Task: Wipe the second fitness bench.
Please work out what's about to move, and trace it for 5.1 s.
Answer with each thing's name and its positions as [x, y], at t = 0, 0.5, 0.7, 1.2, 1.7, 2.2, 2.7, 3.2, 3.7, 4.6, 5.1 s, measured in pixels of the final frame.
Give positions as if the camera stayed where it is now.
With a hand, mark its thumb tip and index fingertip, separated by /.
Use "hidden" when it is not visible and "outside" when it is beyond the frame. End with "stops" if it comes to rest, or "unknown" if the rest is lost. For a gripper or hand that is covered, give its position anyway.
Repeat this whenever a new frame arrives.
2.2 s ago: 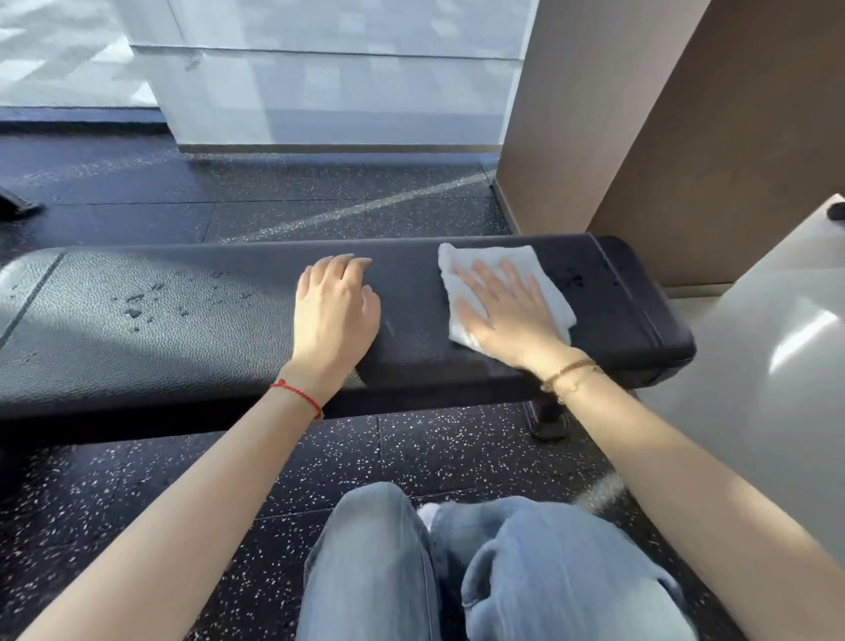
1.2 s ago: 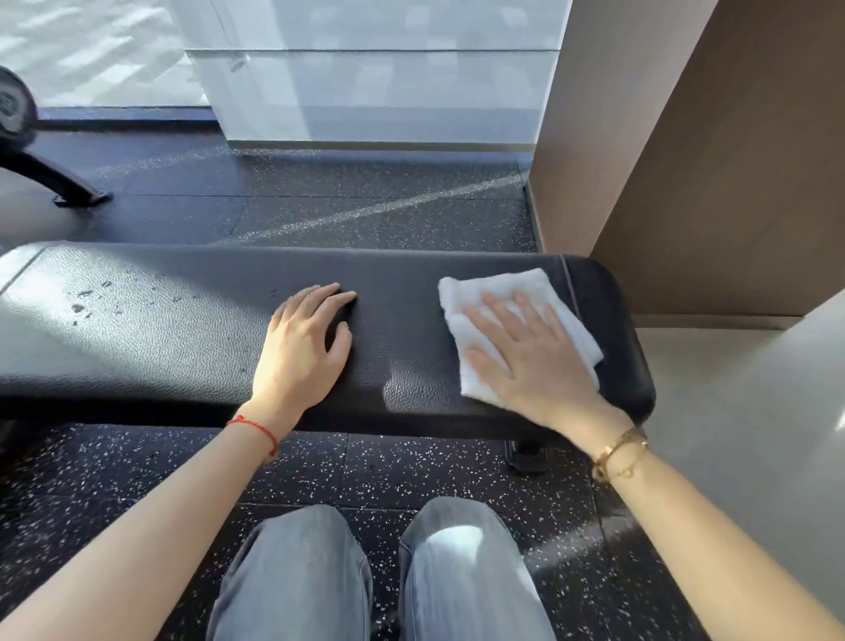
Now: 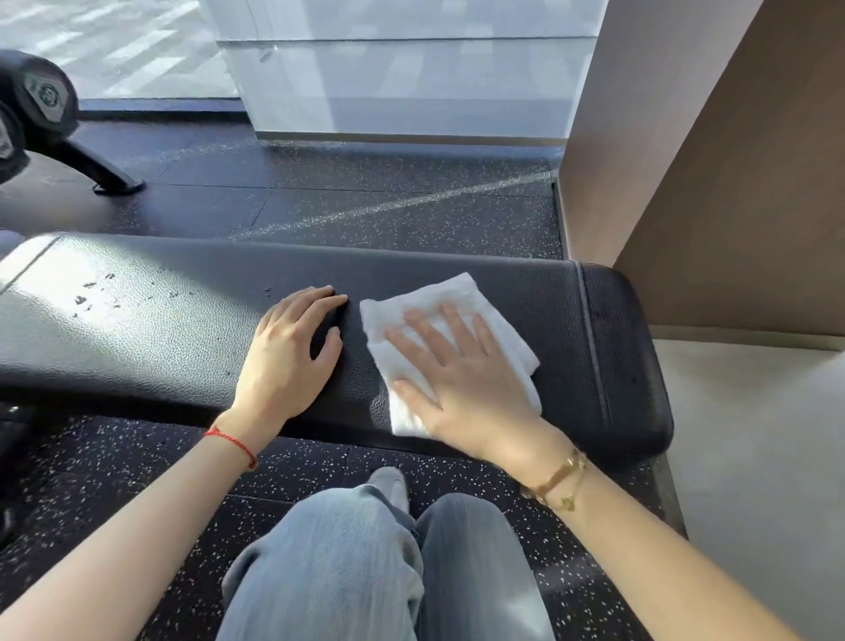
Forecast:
white cleaning cloth: [446, 354] [540, 343] [611, 374] [637, 385] [636, 371] [638, 368] [575, 311] [416, 267] [377, 257] [415, 253] [480, 258]
left hand: [332, 332]/[341, 300] [364, 329]/[365, 294] [464, 328]/[469, 288] [513, 342]/[520, 307] [523, 347]/[524, 309] [525, 348]/[523, 311] [508, 334]/[510, 298] [310, 256]/[307, 240] [298, 266]/[297, 248] [295, 270]/[297, 254] [298, 263]/[303, 250]
right hand: [398, 378]/[391, 325] [482, 349]/[493, 301] [550, 363]/[572, 317] [621, 390]/[658, 343] [620, 371]/[654, 324] [619, 366]/[652, 324] [526, 311]/[529, 268] [377, 260]/[378, 245] [339, 253]/[342, 250] [370, 250]/[371, 251] [428, 249]/[435, 267]

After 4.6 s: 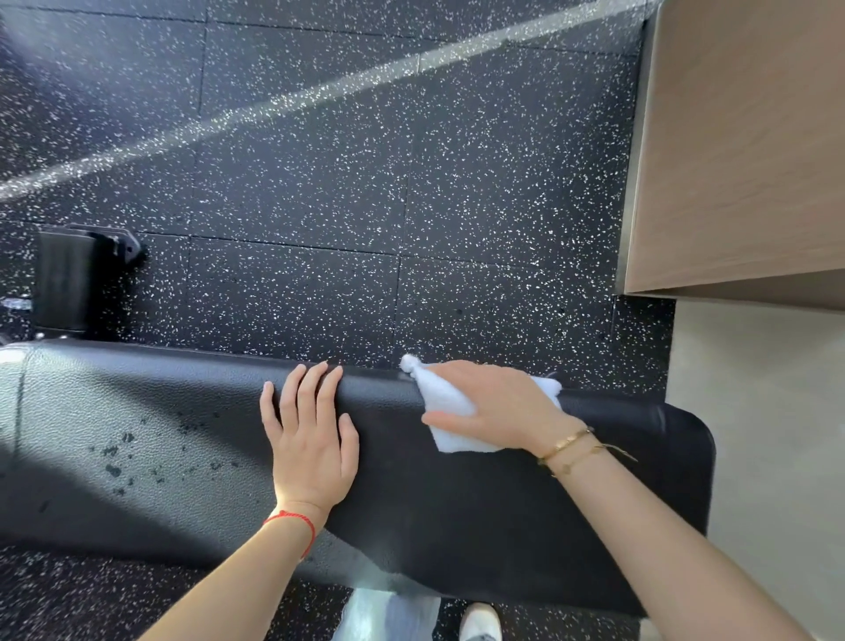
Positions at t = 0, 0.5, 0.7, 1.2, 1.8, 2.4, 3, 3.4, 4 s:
white cleaning cloth: [478, 404] [553, 414] [510, 412] [652, 451] [521, 497] [489, 533] [475, 568] [491, 572] [481, 559]
left hand: [338, 413]/[329, 369] [341, 415]/[337, 372] [385, 410]/[382, 369] [432, 459]/[430, 406] [367, 498]/[360, 448] [351, 513]/[349, 475] [347, 531]/[343, 493] stops
right hand: [428, 416]/[419, 369] [495, 413]/[495, 387] [452, 421]/[451, 373] [593, 465]/[604, 402] [472, 524]/[466, 477] [438, 548]/[448, 485] [432, 566]/[434, 561] [434, 564]/[454, 555] [426, 549]/[446, 549]

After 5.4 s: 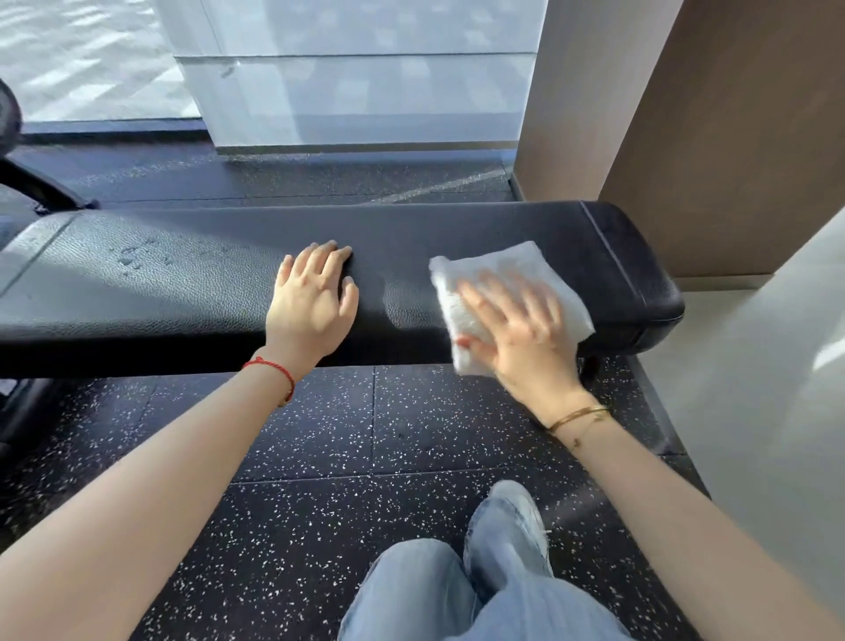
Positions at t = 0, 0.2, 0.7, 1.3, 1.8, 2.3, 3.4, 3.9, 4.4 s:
white cleaning cloth: [510, 307] [520, 293] [440, 255] [309, 274] [223, 289] [198, 242] [247, 311] [271, 310] [257, 314]
left hand: [345, 278]/[343, 253] [347, 279]/[344, 257] [336, 273]/[333, 243] [128, 279]/[131, 252] [94, 283]/[108, 261] stops
right hand: [459, 332]/[469, 290] [467, 290]/[471, 264] [389, 258]/[384, 226] [250, 281]/[248, 247] [156, 288]/[170, 259] [136, 249]/[148, 221] [177, 351]/[201, 290] [229, 358]/[231, 289] [201, 349]/[228, 283]

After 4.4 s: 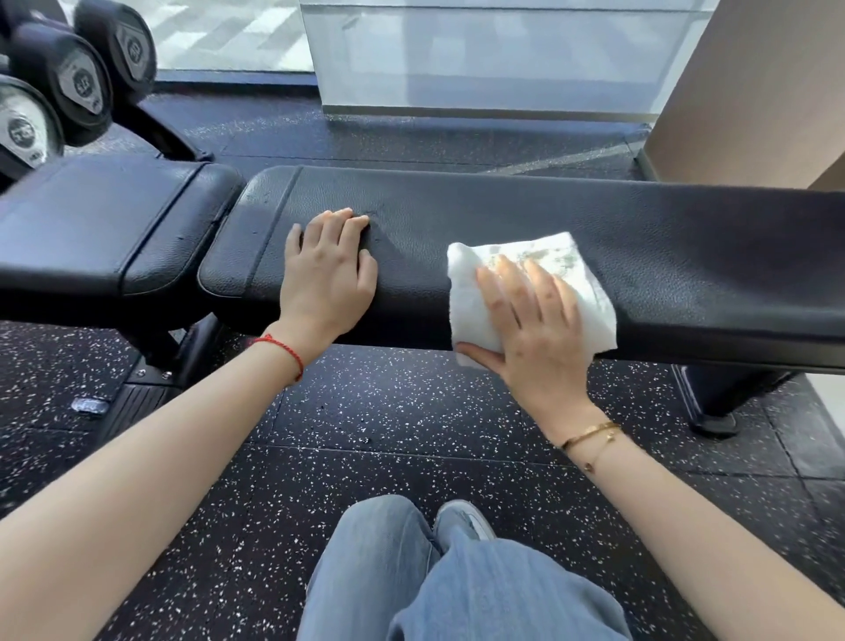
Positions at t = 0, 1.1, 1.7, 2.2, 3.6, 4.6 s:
white cleaning cloth: [531, 299] [592, 312] [572, 310] [502, 251] [430, 190] [477, 186]
left hand: [363, 253]/[359, 223] [361, 254]/[358, 223] [363, 254]/[358, 225] [352, 243]/[349, 219] [356, 195]/[351, 171] [349, 208]/[344, 183]
right hand: [462, 329]/[496, 262] [514, 334]/[580, 281] [486, 332]/[539, 275] [444, 235]/[456, 209] [383, 172]/[392, 184] [423, 169]/[431, 193]

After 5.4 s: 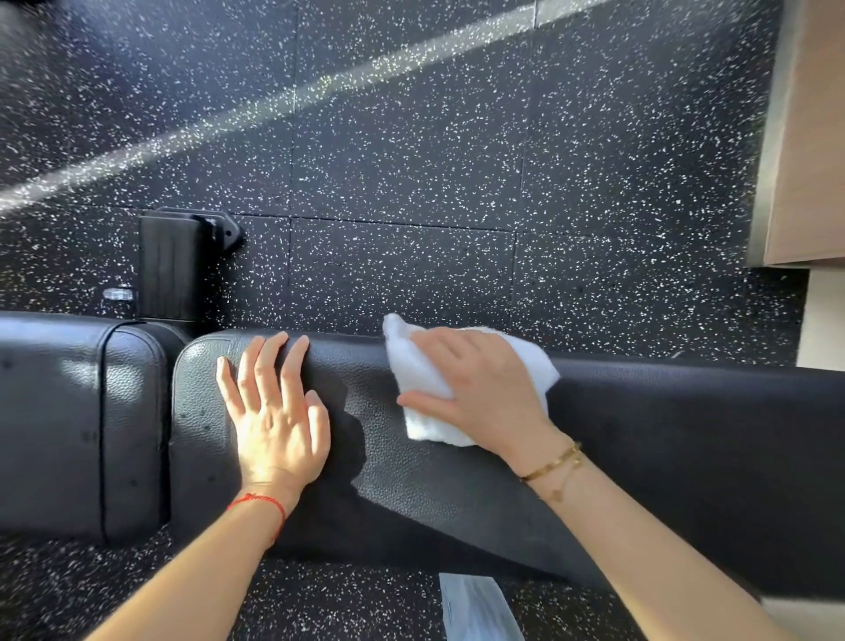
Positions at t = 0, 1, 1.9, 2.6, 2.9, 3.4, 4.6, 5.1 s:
white cleaning cloth: [467, 379] [291, 363] [241, 471] [257, 527] [244, 506] [279, 510] [261, 504] [331, 550]
left hand: [304, 396]/[291, 340] [152, 398]/[150, 342] [136, 408]/[134, 350] [132, 490]/[122, 442] [129, 497]/[124, 451] [135, 491]/[126, 452] [135, 497]/[125, 449] [221, 506]/[218, 470]
right hand: [404, 393]/[423, 345] [208, 346]/[240, 321] [186, 494]/[182, 439] [208, 543]/[210, 502] [193, 523]/[191, 491] [218, 527]/[240, 485] [196, 522]/[194, 458] [275, 551]/[288, 507]

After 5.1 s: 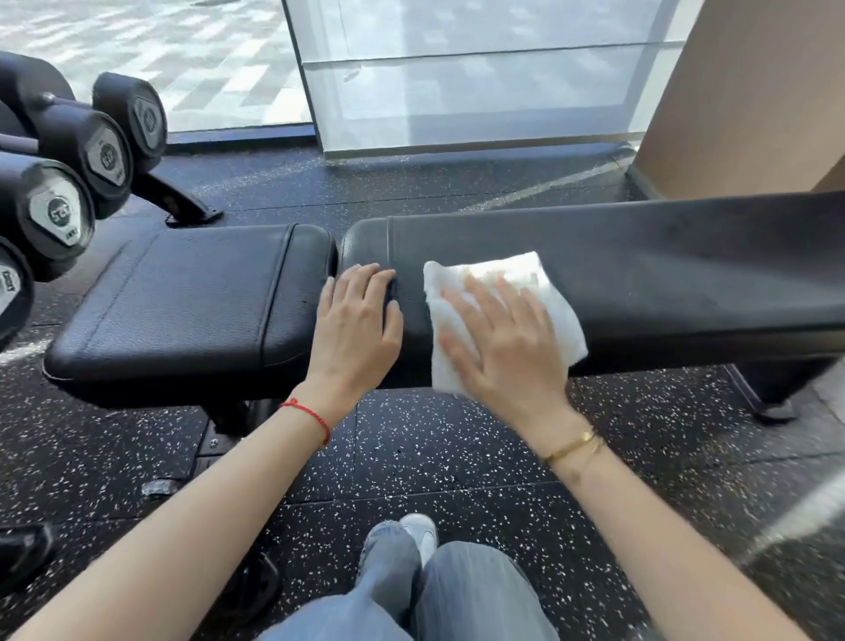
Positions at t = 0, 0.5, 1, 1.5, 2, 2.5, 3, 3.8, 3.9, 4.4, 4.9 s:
white cleaning cloth: [503, 321] [530, 338] [556, 336] [547, 333] [511, 309] [549, 295] [405, 302] [242, 292] [262, 259] [233, 274] [225, 272]
left hand: [389, 303]/[387, 273] [398, 309]/[391, 282] [400, 310]/[392, 282] [401, 310]/[392, 283] [401, 310]/[392, 283] [400, 310]/[391, 288] [275, 295]/[271, 258] [117, 289]/[120, 260] [113, 288]/[117, 259] [109, 294]/[108, 263] [110, 293]/[108, 261]
right hand: [448, 330]/[455, 287] [462, 364]/[490, 313] [490, 363]/[517, 311] [490, 344]/[513, 301] [458, 301]/[463, 276] [498, 283]/[492, 266] [354, 275]/[371, 254] [193, 288]/[187, 265] [212, 247]/[216, 226] [188, 272]/[185, 244] [184, 277]/[174, 247]

